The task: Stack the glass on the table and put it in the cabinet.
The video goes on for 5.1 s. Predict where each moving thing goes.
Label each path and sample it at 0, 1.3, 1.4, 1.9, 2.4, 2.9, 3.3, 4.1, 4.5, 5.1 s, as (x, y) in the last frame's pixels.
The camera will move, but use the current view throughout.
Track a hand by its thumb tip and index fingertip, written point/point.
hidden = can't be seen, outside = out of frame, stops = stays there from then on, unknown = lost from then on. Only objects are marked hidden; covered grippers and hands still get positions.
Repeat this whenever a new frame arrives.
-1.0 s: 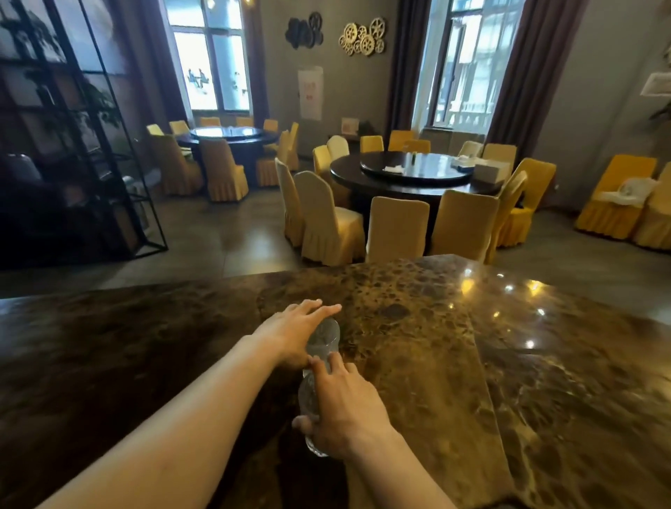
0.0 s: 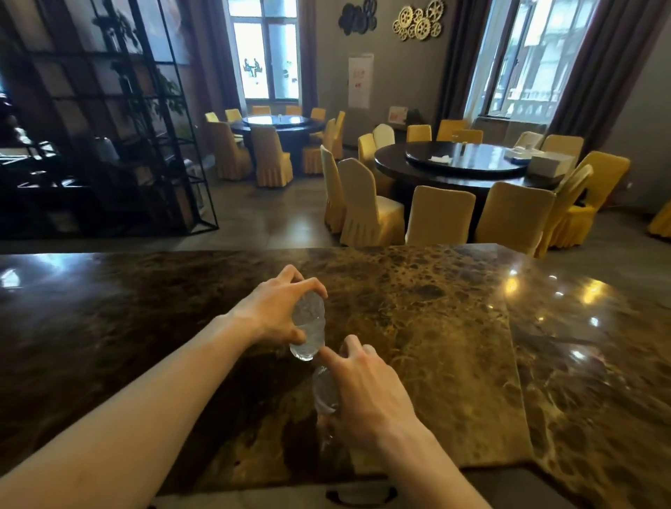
clear drinking glass: (307, 323) outside outside outside (295, 506) (294, 493) (295, 490) (293, 495) stops
clear drinking glass: (328, 392) outside outside outside outside outside outside outside outside outside
left hand: (307, 339)/(326, 295) outside outside outside outside/(302, 488) (297, 505)/(301, 475) (298, 502)/(301, 472) (266, 494)/(261, 475) (275, 500)/(271, 478) outside
right hand: (316, 414)/(309, 343) outside outside outside outside outside outside outside outside/(282, 507) outside

